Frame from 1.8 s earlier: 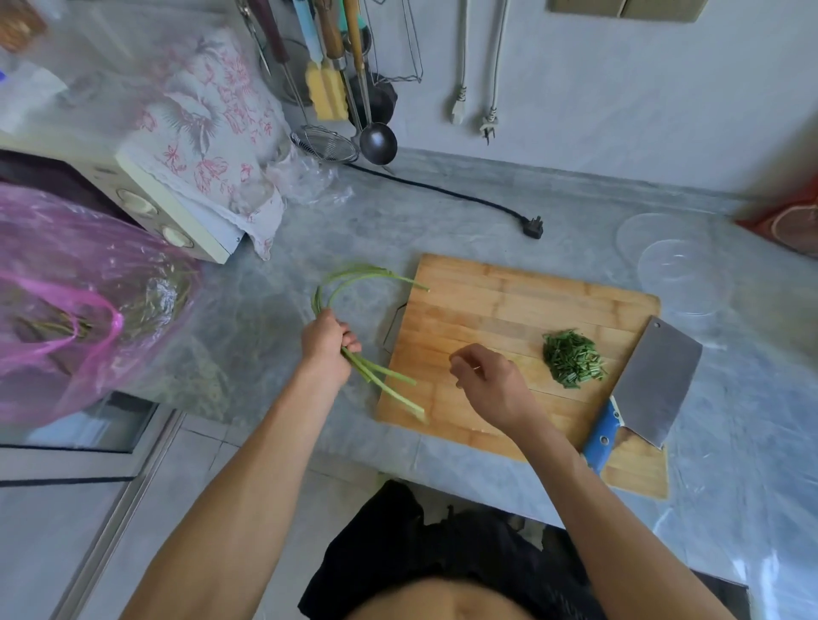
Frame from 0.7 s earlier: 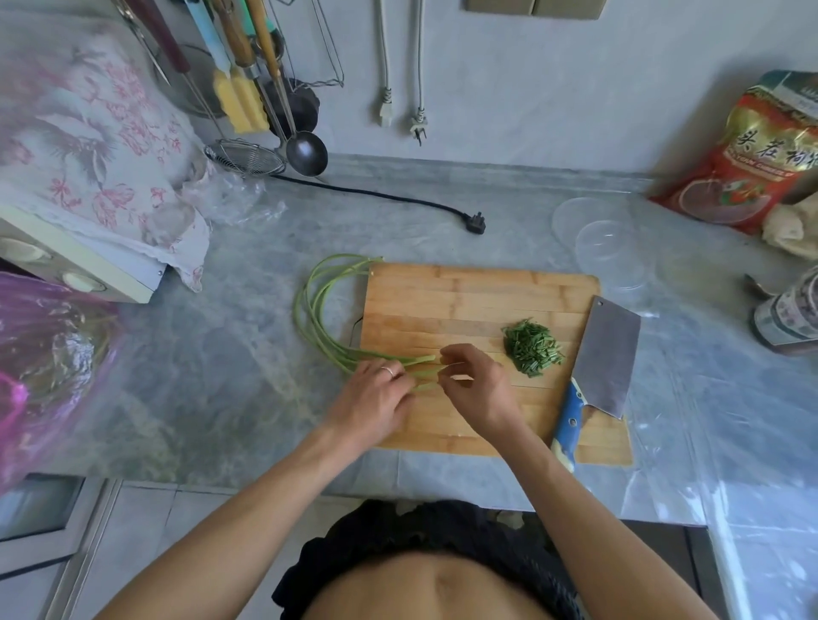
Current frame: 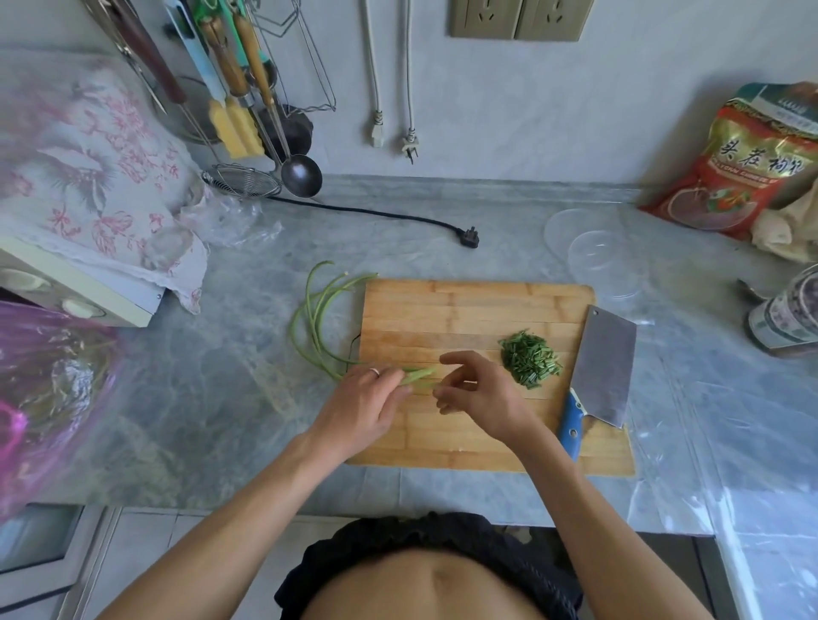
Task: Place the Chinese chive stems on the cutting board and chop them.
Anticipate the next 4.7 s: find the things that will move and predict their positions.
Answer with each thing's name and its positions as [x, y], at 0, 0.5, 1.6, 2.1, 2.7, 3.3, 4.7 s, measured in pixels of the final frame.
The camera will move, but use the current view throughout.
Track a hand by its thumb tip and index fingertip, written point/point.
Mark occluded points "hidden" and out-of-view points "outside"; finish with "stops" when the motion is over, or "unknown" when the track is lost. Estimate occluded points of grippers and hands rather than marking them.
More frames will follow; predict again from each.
bunch of green chive stems: [320, 348] [309, 356] [299, 349] [358, 334] [286, 403] [255, 405] [306, 381]
left hand: [407, 382]/[397, 389] [375, 358]/[369, 369] [372, 367]/[373, 351] [379, 330]/[353, 354] [377, 317]/[345, 357] [351, 310]/[324, 331] [446, 362]/[446, 335]
right hand: [436, 392]/[439, 367] [412, 381]/[414, 364] [408, 358]/[397, 357] [403, 307]/[399, 324] [400, 307]/[406, 356] [410, 317]/[401, 332] [464, 349]/[457, 369]

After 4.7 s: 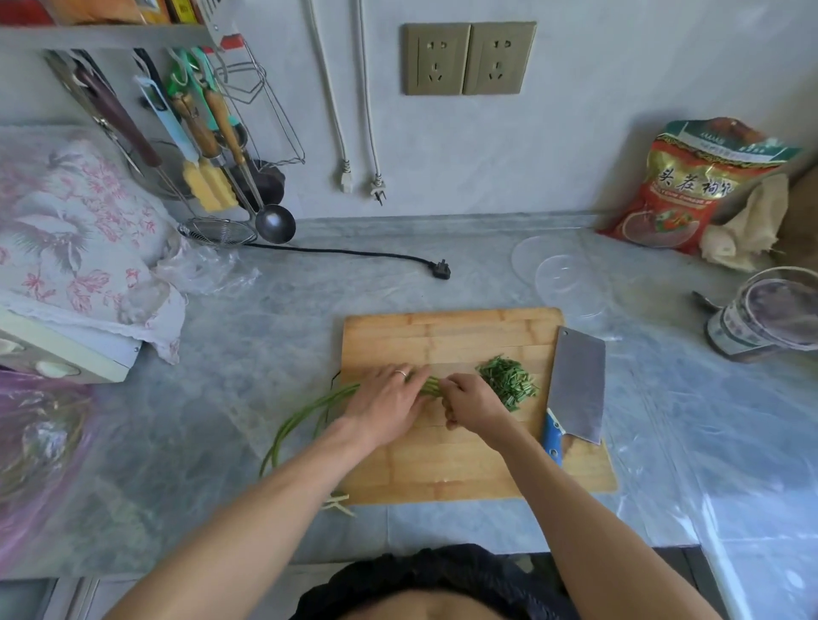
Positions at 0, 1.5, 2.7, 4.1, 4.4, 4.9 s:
bunch of green chive stems: [291, 424] [301, 442] [297, 446] [293, 441] stops
cleaver with blue handle: [574, 394] [454, 352] [427, 370] [434, 367] [440, 357] [438, 365]
left hand: [429, 395]/[427, 368] [414, 385]/[411, 367] [390, 393]/[398, 384] [381, 416]/[404, 384] [383, 413]/[408, 379] [386, 422]/[412, 399]
right hand: [446, 381]/[440, 401] [464, 384]/[478, 414] [431, 405]/[431, 430] [438, 406]/[439, 431] [445, 393]/[442, 421] [442, 401]/[438, 426]

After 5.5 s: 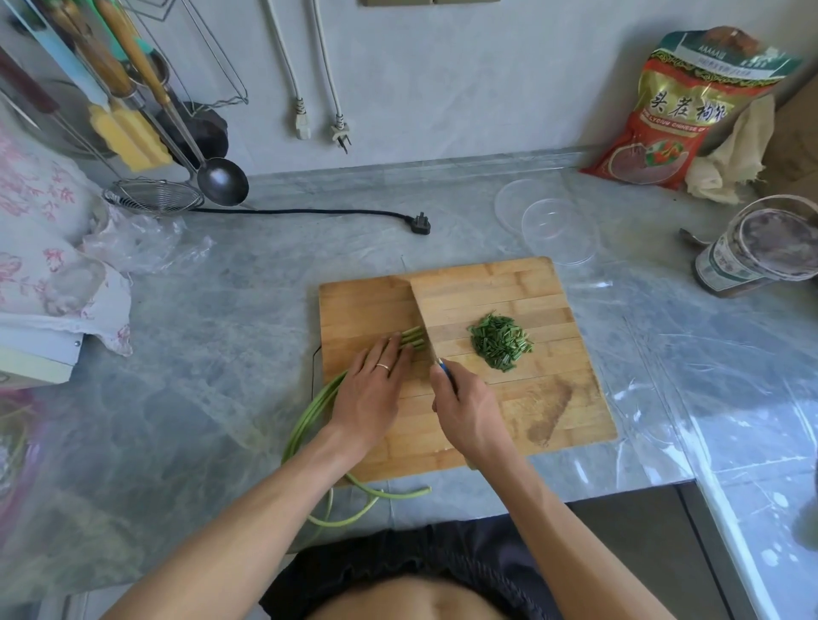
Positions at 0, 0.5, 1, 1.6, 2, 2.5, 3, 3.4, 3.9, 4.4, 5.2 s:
bunch of green chive stems: [300, 431] [296, 429] [290, 425] [285, 435] [291, 434] [294, 449] [301, 454] [305, 460] stops
cleaver with blue handle: [426, 330] [426, 327] [434, 327] [406, 327] [405, 321] [401, 316] [408, 331] [414, 335] [407, 336] [403, 339] [395, 330]
right hand: [438, 366]/[442, 396] [443, 370]/[448, 402] [450, 372]/[452, 403] [419, 370]/[422, 400] [425, 359]/[429, 389] [422, 350]/[432, 379] [440, 362]/[457, 393] [444, 372]/[460, 401] [439, 377]/[458, 409] [434, 381]/[450, 411] [424, 369]/[428, 388]

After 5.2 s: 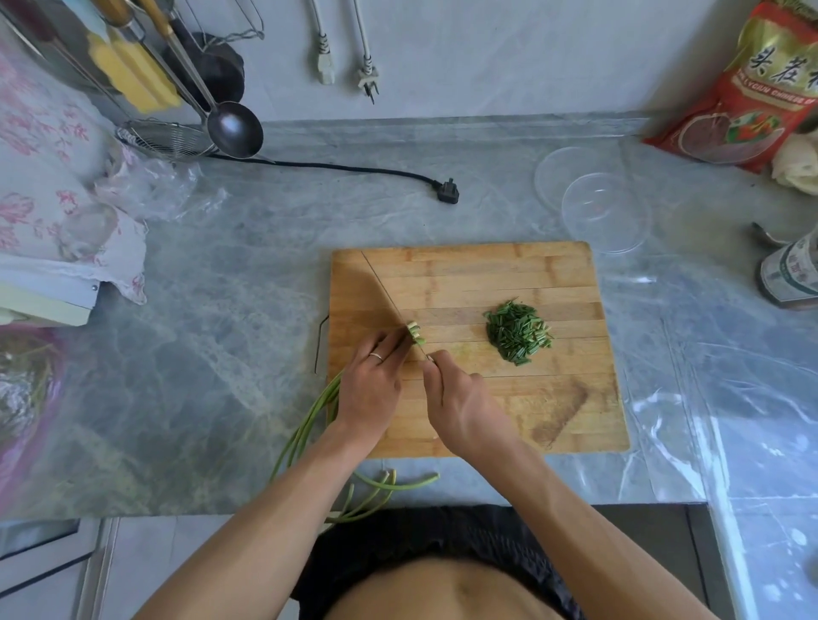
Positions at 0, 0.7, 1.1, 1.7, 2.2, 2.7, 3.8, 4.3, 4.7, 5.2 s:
cleaver with blue handle: [401, 314] [408, 328] [407, 328] [405, 326] [396, 300] [404, 321] [393, 329] [390, 318] [384, 306] [388, 307]
right hand: [427, 362]/[430, 379] [440, 375]/[448, 396] [433, 378]/[437, 391] [430, 375]/[436, 386] [423, 347]/[427, 362] [429, 371]/[433, 383] [413, 379]/[420, 401] [408, 368]/[412, 376] [402, 356]/[407, 360] [410, 356]/[416, 375]

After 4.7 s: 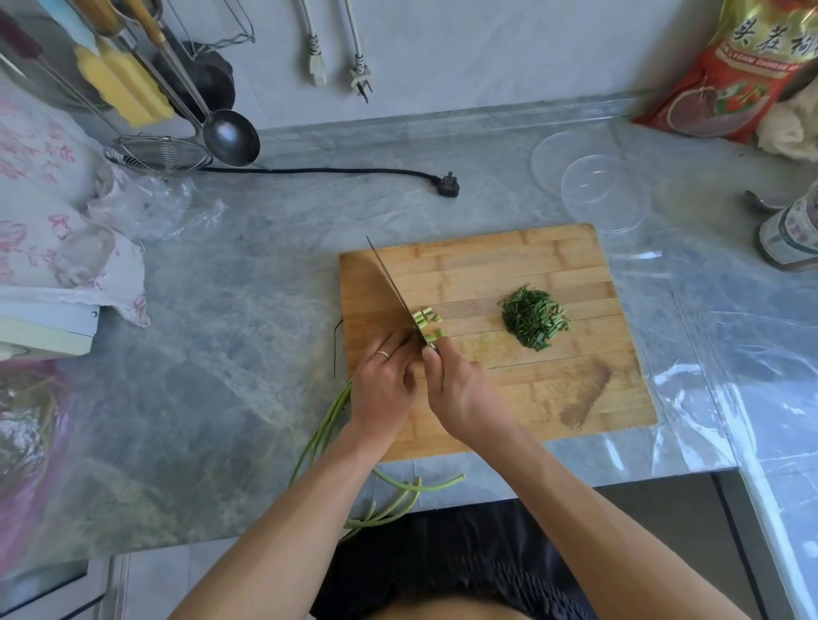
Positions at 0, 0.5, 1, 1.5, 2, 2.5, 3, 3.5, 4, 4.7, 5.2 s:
bunch of green chive stems: [320, 437] [318, 434] [315, 437] [313, 435] [312, 436] [313, 433] [315, 427] [345, 500] [346, 500] [342, 499] [337, 501]
cleaver with blue handle: [403, 303] [409, 303] [398, 313] [413, 316] [403, 325] [398, 322] [397, 313] [405, 311] [396, 331] [390, 332] [386, 327]
left hand: [403, 358]/[420, 338] [402, 353]/[410, 336] [393, 358]/[404, 342] [405, 348]/[404, 342] [406, 349]/[407, 343] [405, 350]/[408, 346] [398, 356]/[407, 344] [387, 363]/[405, 341] [386, 365]/[400, 344] [382, 366]/[399, 346] [389, 371]/[401, 348]
right hand: [427, 351]/[431, 355] [436, 351]/[444, 369] [432, 370]/[436, 399] [443, 366]/[451, 402] [432, 376]/[440, 405] [424, 369]/[429, 385] [424, 363]/[427, 374] [434, 363]/[440, 395] [427, 381]/[441, 414] [422, 384]/[432, 417] [413, 378]/[422, 395]

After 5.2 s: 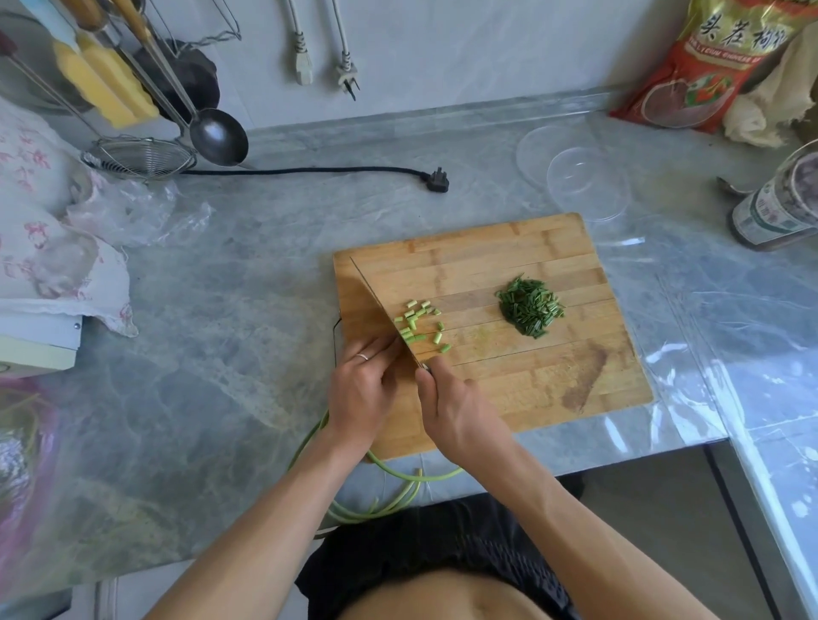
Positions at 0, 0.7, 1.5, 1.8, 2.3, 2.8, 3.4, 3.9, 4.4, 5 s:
cleaver with blue handle: [390, 321] [391, 314] [384, 330] [385, 329] [388, 329] [378, 316] [387, 321] [380, 342] [376, 334] [377, 341]
left hand: [391, 367]/[402, 343] [389, 364]/[392, 351] [386, 364]/[394, 356] [382, 362]/[393, 349] [384, 364]/[391, 348] [385, 364]/[394, 350] [383, 366]/[388, 355] [380, 371]/[389, 356] [381, 373]/[387, 356] [371, 374]/[375, 366]
right hand: [420, 369]/[429, 386] [426, 365]/[437, 395] [417, 376]/[425, 397] [421, 377]/[430, 402] [422, 376]/[433, 399] [407, 363]/[417, 382] [421, 371]/[431, 401] [413, 384]/[425, 409] [405, 380]/[415, 394] [408, 385]/[416, 403]

